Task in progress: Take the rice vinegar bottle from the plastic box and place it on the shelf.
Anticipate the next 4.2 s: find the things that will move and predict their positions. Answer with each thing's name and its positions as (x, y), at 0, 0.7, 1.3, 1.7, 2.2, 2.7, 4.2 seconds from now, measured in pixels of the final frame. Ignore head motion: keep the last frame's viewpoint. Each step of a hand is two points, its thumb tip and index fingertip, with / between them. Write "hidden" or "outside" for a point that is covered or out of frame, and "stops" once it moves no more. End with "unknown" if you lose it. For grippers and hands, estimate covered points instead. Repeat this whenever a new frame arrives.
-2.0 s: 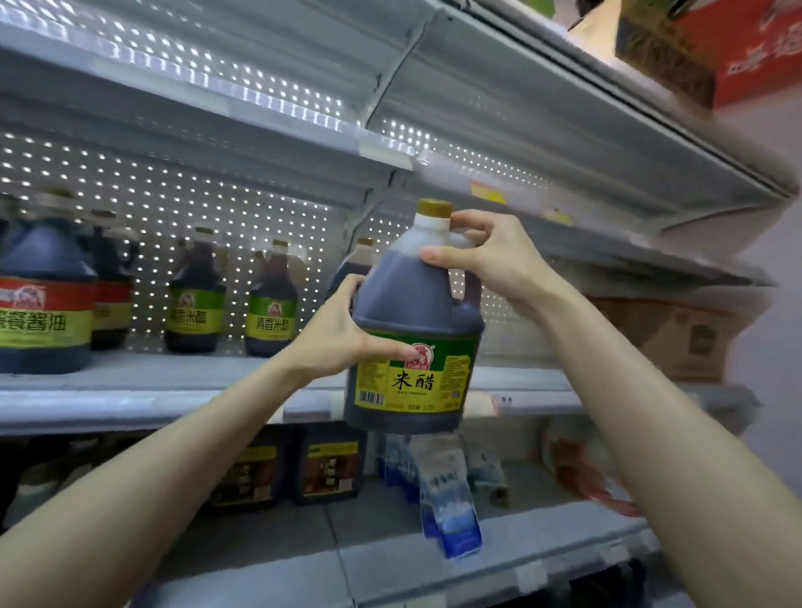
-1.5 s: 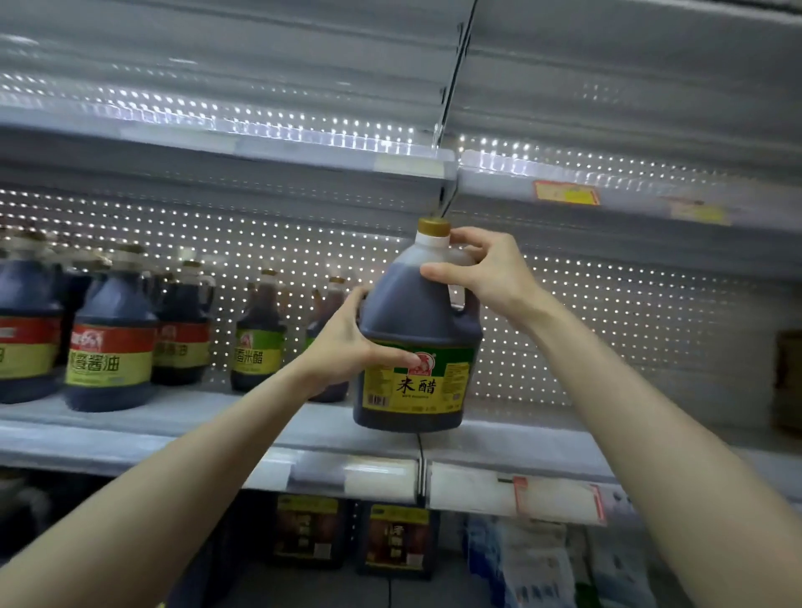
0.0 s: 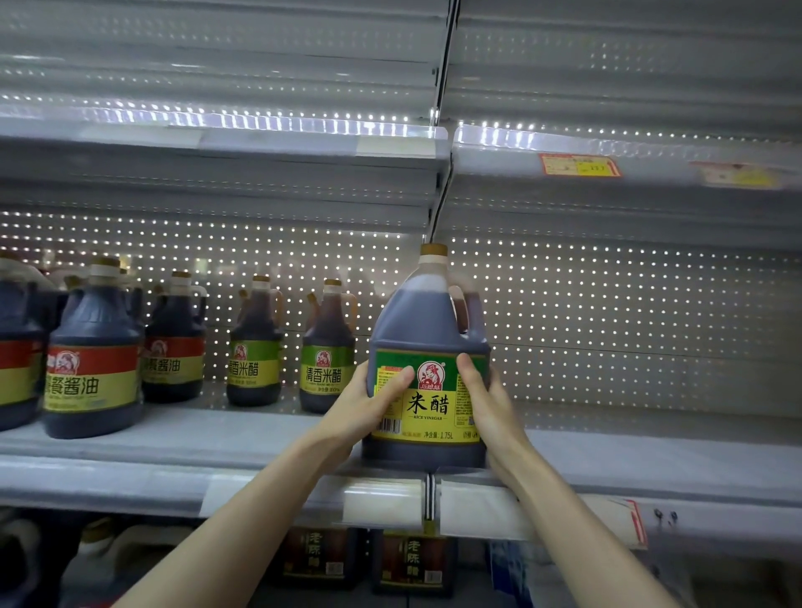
large rice vinegar jug with green-yellow label: (429, 367) (431, 367) (431, 367) (433, 366) (432, 366) (433, 366) (357, 384)
left hand: (421, 367)/(402, 361) (414, 377)/(404, 366) (414, 375)/(405, 364) (418, 376)/(403, 365) (418, 376)/(406, 364) (417, 376)/(406, 365) (88, 513)/(173, 410)
right hand: (456, 353)/(453, 355) (462, 359)/(452, 358) (464, 359)/(451, 360) (466, 359)/(455, 357) (465, 360)/(454, 360) (466, 360)/(453, 360) (296, 433)/(335, 395)

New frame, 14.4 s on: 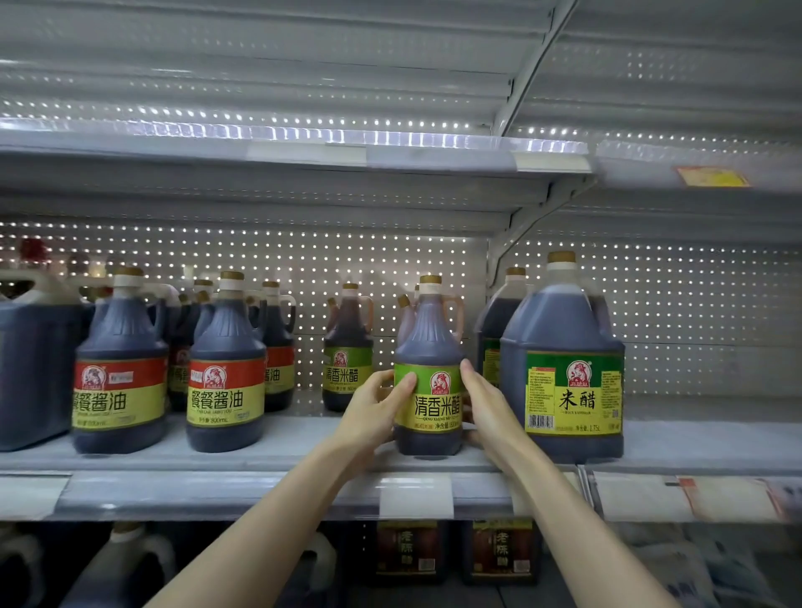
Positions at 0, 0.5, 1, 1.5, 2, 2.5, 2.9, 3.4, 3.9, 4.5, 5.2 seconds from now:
left hand: (412, 371)/(409, 368) (409, 373)/(415, 372) (415, 376)/(411, 374) (416, 382)/(413, 374) (418, 383)/(412, 373) (420, 386)/(411, 369) (419, 386)/(411, 370) (409, 392)/(393, 368) outside/(65, 410) unknown
right hand: (459, 358)/(444, 363) (459, 358)/(446, 364) (462, 360)/(446, 362) (461, 361)/(448, 365) (462, 360)/(447, 363) (462, 362)/(447, 366) (461, 362)/(448, 366) (460, 359)/(469, 341) (174, 402)/(202, 372) unknown

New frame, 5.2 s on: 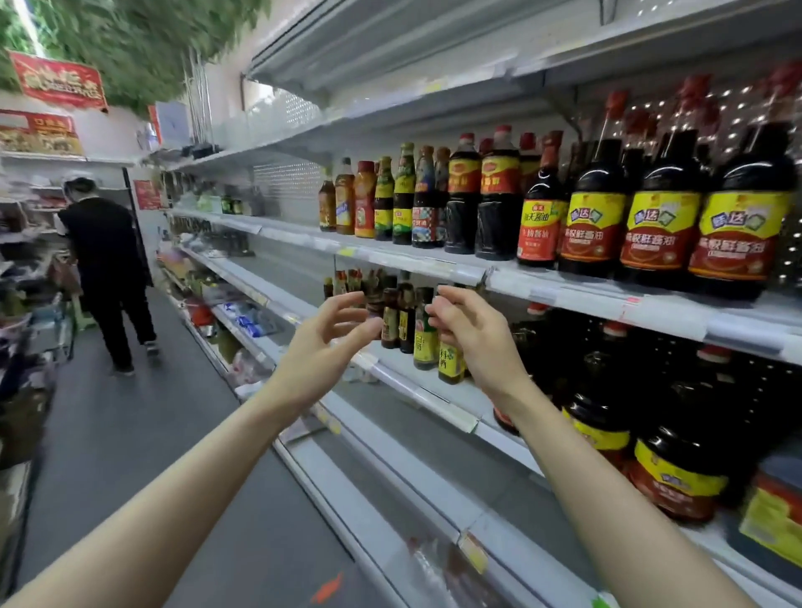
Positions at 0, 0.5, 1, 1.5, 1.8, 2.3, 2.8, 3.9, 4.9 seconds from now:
small rice vinegar bottle with green-yellow label: hidden outside outside outside outside outside (350, 587) (474, 352) hidden
left hand: (377, 317)/(370, 286) (321, 351)/(326, 341) (325, 437)/(328, 432) (314, 550)/(316, 547) (309, 590)/(310, 589) (307, 594)/(308, 594) (328, 547)/(331, 546) (429, 359)/(473, 320) unknown
right hand: (430, 295)/(430, 284) (347, 343)/(354, 341) (342, 441)/(345, 441) (331, 573)/(331, 574) outside outside (351, 551)/(348, 572) (470, 262)/(488, 291) unknown

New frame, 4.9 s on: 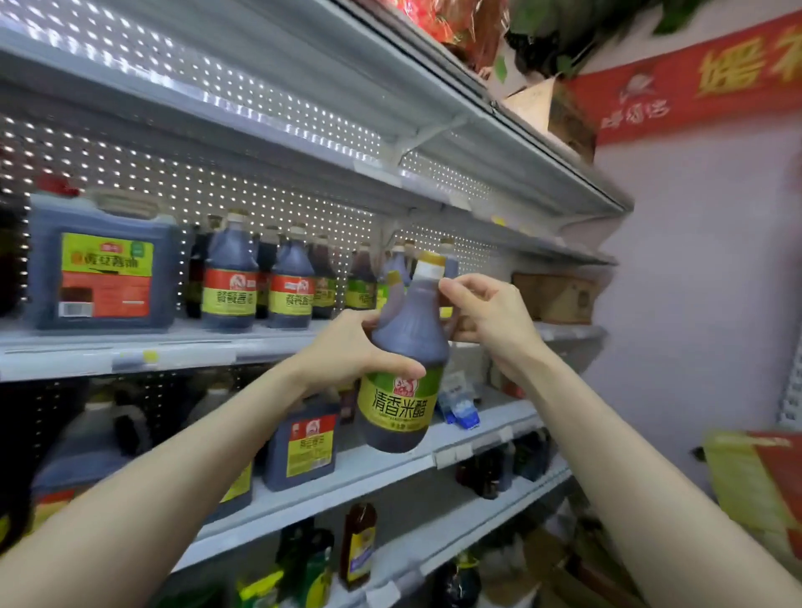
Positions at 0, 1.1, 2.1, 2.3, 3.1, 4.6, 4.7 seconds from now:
small rice vinegar bottle with green-yellow label: (405, 360) (369, 274) (345, 287) stops
left hand: (416, 373)/(415, 334) (383, 284)/(366, 261) (356, 279)/(347, 269) (350, 281)/(333, 278) (348, 290)/(331, 283) stops
right hand: (438, 279)/(436, 293) (389, 236)/(390, 240) (363, 257)/(355, 258) (363, 281)/(355, 276) stops

